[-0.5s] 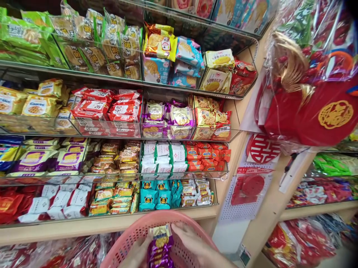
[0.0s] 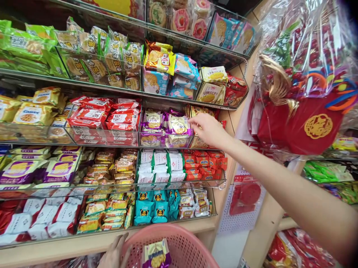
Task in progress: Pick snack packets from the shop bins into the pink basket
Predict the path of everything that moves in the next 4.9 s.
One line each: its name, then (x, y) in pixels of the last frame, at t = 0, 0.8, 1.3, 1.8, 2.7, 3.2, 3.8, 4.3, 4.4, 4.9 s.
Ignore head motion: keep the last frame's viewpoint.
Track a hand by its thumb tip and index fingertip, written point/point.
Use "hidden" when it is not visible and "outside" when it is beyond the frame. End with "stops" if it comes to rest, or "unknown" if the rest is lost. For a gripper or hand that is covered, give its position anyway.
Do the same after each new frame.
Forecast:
purple and cream biscuit packet: (179, 125) (179, 125) (180, 125) (182, 114) (157, 250) (156, 254) (152, 259) (155, 260) (157, 259) (158, 259)
left hand: (129, 247)/(131, 236) (127, 251)/(128, 233) (127, 252)/(127, 233) (129, 251)/(129, 230) (131, 253)/(130, 233) (131, 254)/(130, 234) (131, 255)/(130, 235) (144, 266)/(148, 243) stops
right hand: (192, 126)/(187, 126) (185, 121)/(187, 120) (189, 120)/(190, 119) (192, 100)/(196, 110) (168, 228)/(168, 234) (165, 232)/(167, 237) (162, 236)/(166, 236) (164, 238)/(167, 235) (168, 240)/(170, 243) outside

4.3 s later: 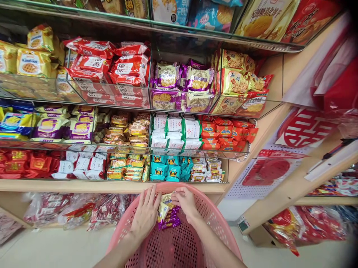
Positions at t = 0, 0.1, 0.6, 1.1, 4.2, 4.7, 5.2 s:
purple and cream biscuit packet: (167, 205) (168, 205) (169, 205) (171, 201) (160, 203) stops
purple and cream biscuit packet: (200, 79) (200, 79) (200, 79) (200, 79) (200, 79) (195, 77) (208, 53)
right hand: (175, 192)/(177, 190) (178, 194)/(180, 197) (160, 214)/(161, 223) (177, 196)/(179, 206) (195, 82)/(194, 63) (195, 86)/(199, 71) (202, 70)/(213, 67)

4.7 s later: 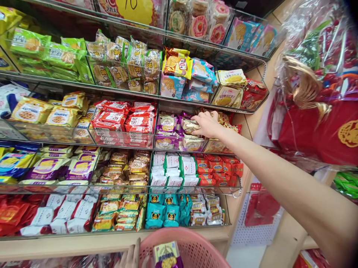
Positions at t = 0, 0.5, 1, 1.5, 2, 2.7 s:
purple and cream biscuit packet: (190, 126) (201, 119) (177, 243) (170, 261) (172, 263) (172, 252)
right hand: (191, 132)/(192, 121) (197, 128)/(204, 126) (177, 256)/(181, 250) (167, 260)/(176, 264) (168, 259)/(177, 259) (177, 240)/(177, 254)

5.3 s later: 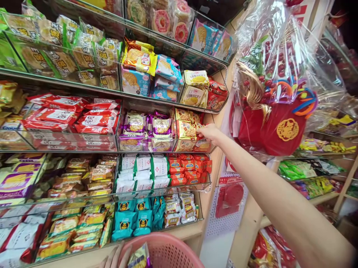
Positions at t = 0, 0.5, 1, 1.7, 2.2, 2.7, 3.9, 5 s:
yellow and red snack packet: (187, 130) (188, 130) (192, 128) outside outside hidden hidden hidden
right hand: (197, 132)/(198, 133) (197, 128)/(199, 131) (205, 124)/(209, 125) outside outside unknown

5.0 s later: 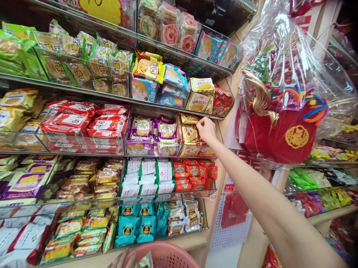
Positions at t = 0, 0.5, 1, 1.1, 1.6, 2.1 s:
yellow and red snack packet: (190, 134) (190, 134) (202, 132) (203, 163) outside outside
right hand: (199, 124)/(198, 126) (200, 122)/(203, 123) (215, 129)/(219, 132) (216, 161)/(220, 167) outside outside

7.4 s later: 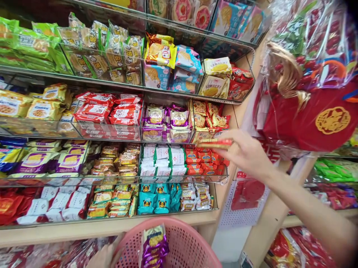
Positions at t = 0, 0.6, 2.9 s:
yellow and red snack packet: (214, 143) outside outside
right hand: (215, 149)/(216, 144) outside outside

